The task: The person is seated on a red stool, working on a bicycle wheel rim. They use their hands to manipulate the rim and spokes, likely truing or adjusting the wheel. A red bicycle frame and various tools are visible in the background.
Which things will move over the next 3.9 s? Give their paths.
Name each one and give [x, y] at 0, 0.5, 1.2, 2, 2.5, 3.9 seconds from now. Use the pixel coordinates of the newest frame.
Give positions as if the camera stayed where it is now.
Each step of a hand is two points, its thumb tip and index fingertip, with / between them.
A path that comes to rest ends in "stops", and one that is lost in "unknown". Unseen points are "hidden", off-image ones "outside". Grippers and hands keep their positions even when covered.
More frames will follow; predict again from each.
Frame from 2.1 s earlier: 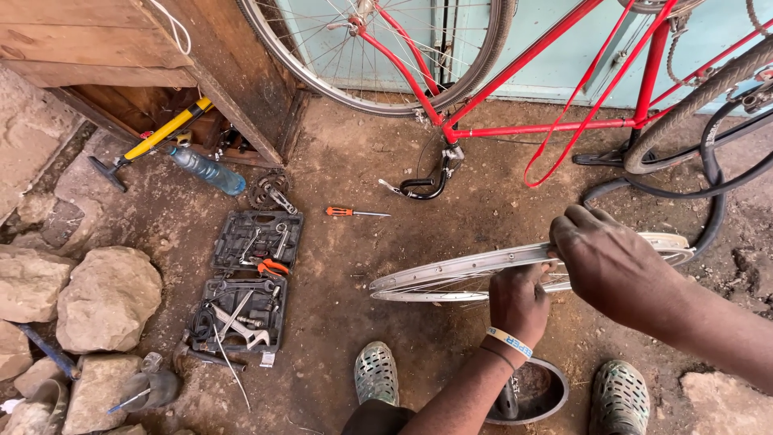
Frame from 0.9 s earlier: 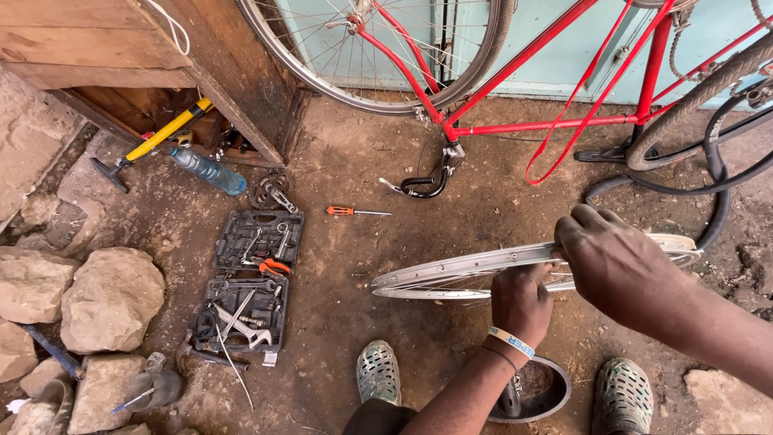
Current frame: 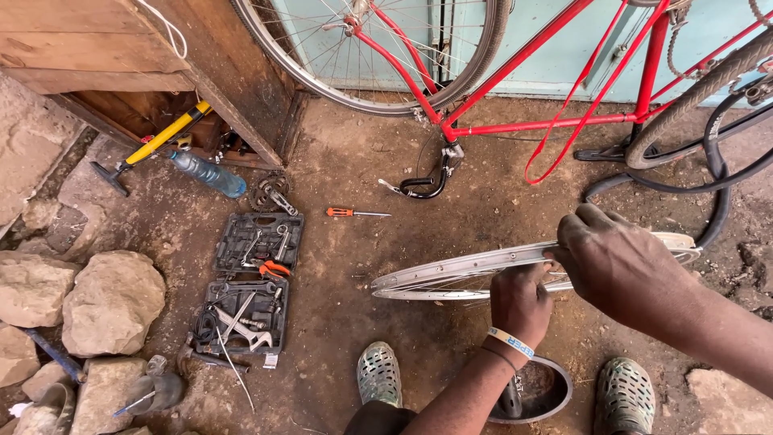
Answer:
silver spoked bicycle wheel without tire: [522, 266] [523, 265] [524, 258] [530, 254] stops
left hand: [536, 282]/[554, 265] [540, 280]/[558, 262] [530, 263]/[551, 259] [549, 245]/[565, 255] [552, 249]/[565, 254] [543, 248]/[556, 249]
right hand: [551, 253]/[575, 247] [576, 252]/[566, 251] [555, 372]/[550, 360] [608, 264]/[613, 271] [617, 228]/[613, 225] [637, 228]/[646, 213]

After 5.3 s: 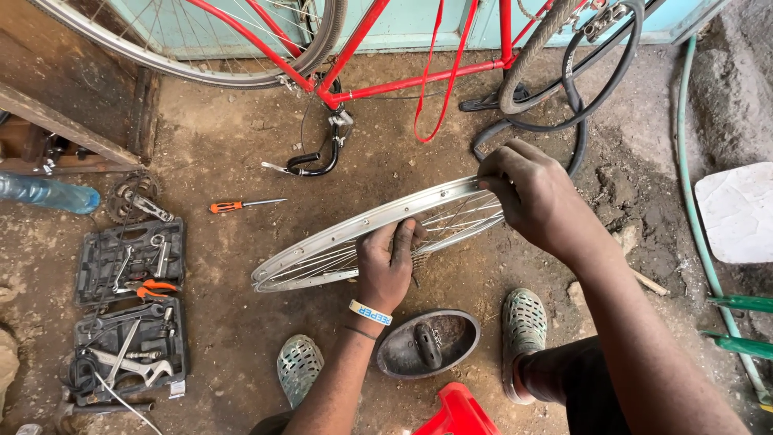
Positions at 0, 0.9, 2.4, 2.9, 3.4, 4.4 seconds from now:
silver spoked bicycle wheel without tire: [393, 230] [392, 230] [397, 228] [399, 225] [404, 220] [409, 243]
left hand: [406, 223]/[422, 222] [407, 224]/[422, 223] [401, 217]/[416, 216] [380, 218]/[402, 220] [367, 217]/[370, 207] [427, 239]/[441, 225]
right hand: [483, 179]/[481, 176] [471, 179]/[482, 170] [453, 334]/[452, 331] [486, 204]/[500, 212] [502, 170]/[501, 162] [459, 204]/[452, 204]

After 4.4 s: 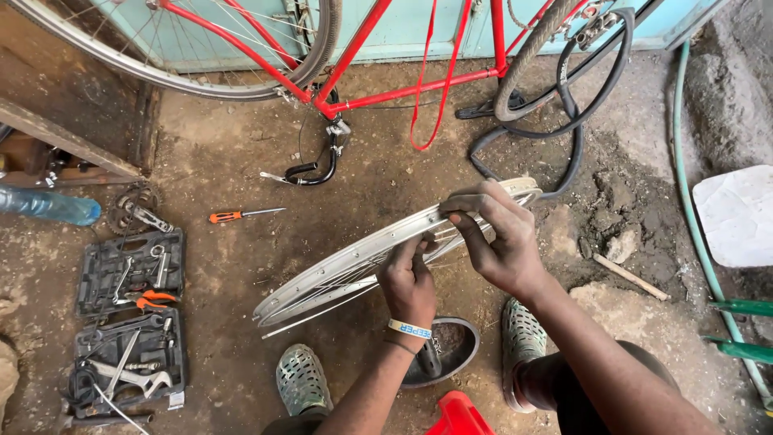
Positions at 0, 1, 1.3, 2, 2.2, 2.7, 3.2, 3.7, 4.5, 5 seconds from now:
silver spoked bicycle wheel without tire: [399, 250] [358, 266] [360, 271] [358, 271] [358, 268] [365, 269] [367, 267] [365, 267] [366, 267] [374, 262]
left hand: [418, 246]/[432, 232] [391, 256]/[401, 235] [400, 259]/[408, 238] [400, 260]/[408, 238] [403, 259]/[412, 239] stops
right hand: [445, 212]/[437, 212] [416, 218]/[412, 223] [414, 219]/[413, 217] [421, 227]/[421, 215] [421, 232]/[420, 217] [424, 229]/[423, 222] [425, 233]/[429, 226] [423, 226]/[428, 225] [428, 230]/[432, 225] [485, 281]/[475, 281]

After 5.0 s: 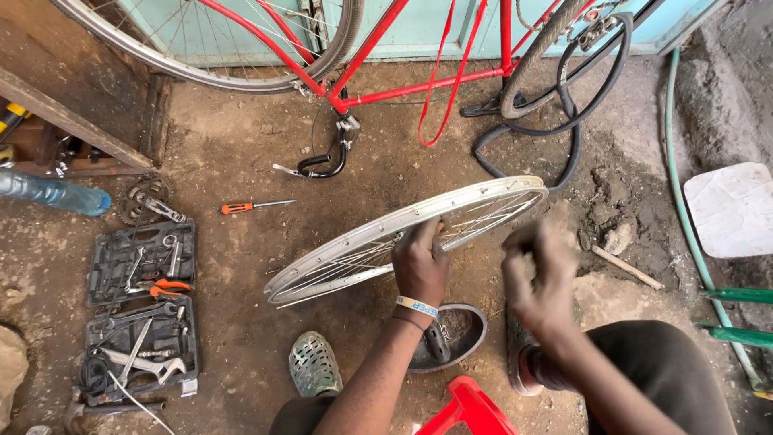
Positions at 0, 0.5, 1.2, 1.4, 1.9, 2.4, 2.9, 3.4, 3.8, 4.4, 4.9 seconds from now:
silver spoked bicycle wheel without tire: [406, 238] [408, 234] [417, 234] [422, 228] [416, 243] [420, 246] [418, 244] [427, 242] stops
left hand: [436, 234]/[446, 216] [435, 223]/[446, 212] [443, 221]/[448, 210] [447, 223]/[450, 203] [473, 224]/[479, 220] [462, 235]/[480, 222] [458, 230]/[473, 226] [457, 234]/[474, 225] [458, 235]/[473, 226] [453, 244]/[470, 227] [456, 244]/[474, 227]
right hand: [515, 251]/[506, 251] [477, 320]/[475, 321] [526, 177]/[527, 181] [520, 174]/[524, 179] [491, 187]/[504, 194] [482, 203]/[489, 200] [477, 208]/[481, 195] [476, 207]/[481, 207] [479, 210]/[485, 201] [478, 212]/[485, 201] [487, 201]/[487, 206]

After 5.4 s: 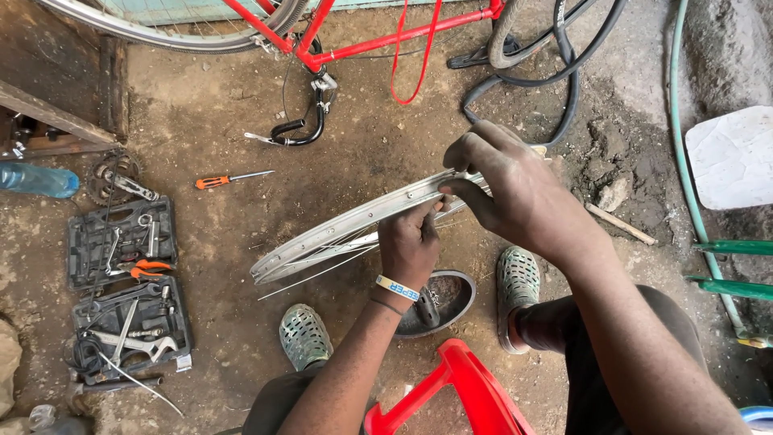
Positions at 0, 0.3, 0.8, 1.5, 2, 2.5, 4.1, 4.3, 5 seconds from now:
silver spoked bicycle wheel without tire: [394, 217] [393, 218] [392, 205] [394, 208] [397, 201] [398, 203] [367, 248] [369, 244] [408, 210]
left hand: [430, 213]/[445, 196] [428, 209]/[445, 194] [412, 197]/[426, 191] [412, 198]/[426, 192] [407, 191]/[424, 188] [402, 210]/[415, 203] [420, 222]/[415, 233] [417, 220]/[420, 228] [414, 207]/[423, 209]
right hand: [442, 180]/[456, 169] [450, 163]/[470, 165] [447, 295]/[448, 295] [515, 169]/[522, 179] [457, 291]/[454, 286] [412, 364]/[410, 356] [459, 312]/[438, 295] [466, 270]/[471, 251] [506, 166]/[521, 141]

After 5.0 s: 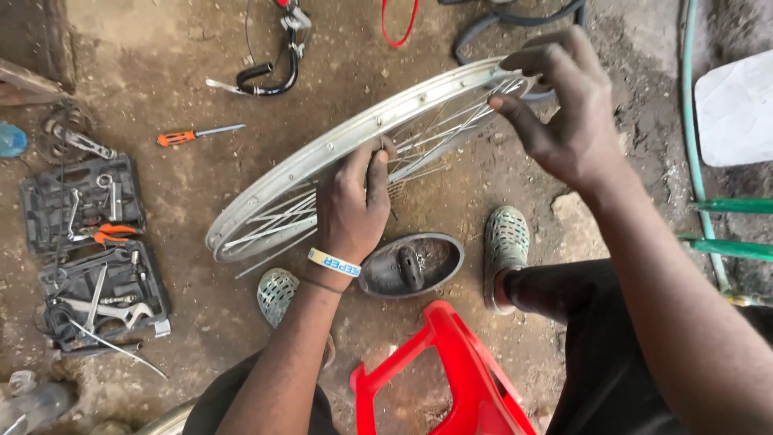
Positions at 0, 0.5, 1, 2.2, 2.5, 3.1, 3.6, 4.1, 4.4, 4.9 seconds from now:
silver spoked bicycle wheel without tire: [374, 160] [359, 165] [348, 162] [372, 139] [401, 146] [404, 144] [330, 138] [291, 132] [287, 125] [281, 134]
left hand: [380, 155]/[392, 159] [416, 173]/[413, 142] [384, 166]/[400, 151] [366, 131]/[369, 121] [400, 129]/[400, 122] [397, 123]/[391, 113] [379, 105]/[374, 98] [346, 106]/[340, 97] [343, 103]/[334, 95] [346, 109]/[335, 101]
right hand: [489, 103]/[509, 73] [463, 89]/[469, 72] [411, 110]/[414, 99] [357, 105]/[350, 105] [382, 107]/[378, 107] [405, 107]/[385, 89] [428, 106]/[438, 92] [386, 105]/[400, 89] [381, 98]/[397, 85] [366, 98]/[380, 79]

